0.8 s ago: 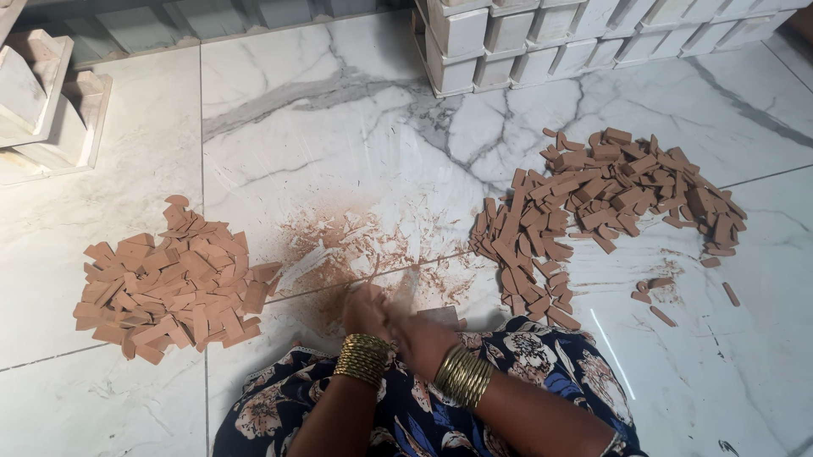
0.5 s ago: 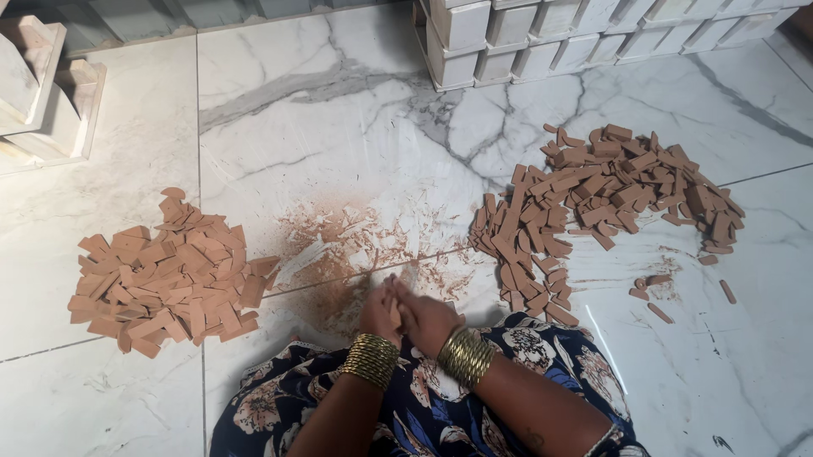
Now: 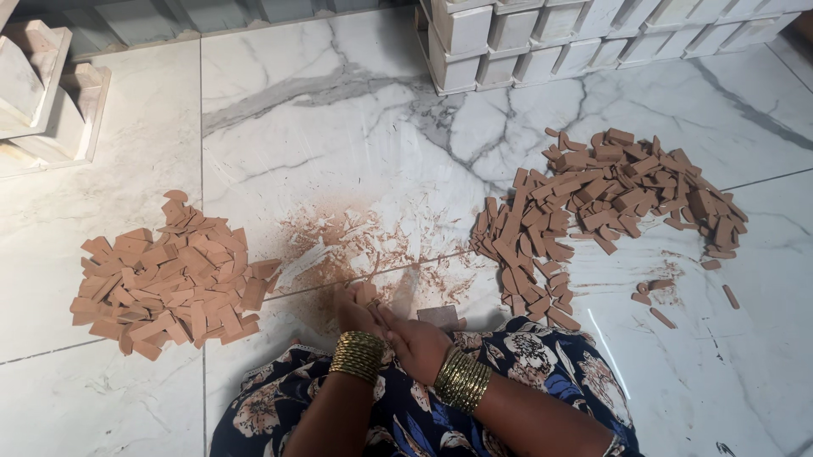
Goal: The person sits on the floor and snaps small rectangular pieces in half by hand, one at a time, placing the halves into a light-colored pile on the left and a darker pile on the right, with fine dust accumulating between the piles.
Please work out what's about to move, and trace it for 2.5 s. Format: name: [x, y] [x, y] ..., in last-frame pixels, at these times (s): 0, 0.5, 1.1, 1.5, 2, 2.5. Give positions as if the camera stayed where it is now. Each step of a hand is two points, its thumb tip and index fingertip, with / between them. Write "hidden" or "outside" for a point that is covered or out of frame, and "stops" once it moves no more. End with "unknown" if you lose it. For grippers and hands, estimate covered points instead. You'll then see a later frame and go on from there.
handful of small terracotta pieces: [370, 302] [380, 311] [391, 308] [387, 304] [369, 301] [370, 300]
left hand: [341, 290]/[367, 285] [350, 285]/[376, 285] [361, 284]/[391, 279] [354, 286]/[384, 280] [338, 287]/[370, 279] [333, 286]/[367, 285]
right hand: [390, 322]/[378, 295] [392, 320]/[382, 293] [401, 303]/[396, 271] [397, 302]/[391, 270] [388, 314]/[380, 281] [386, 314]/[376, 284]

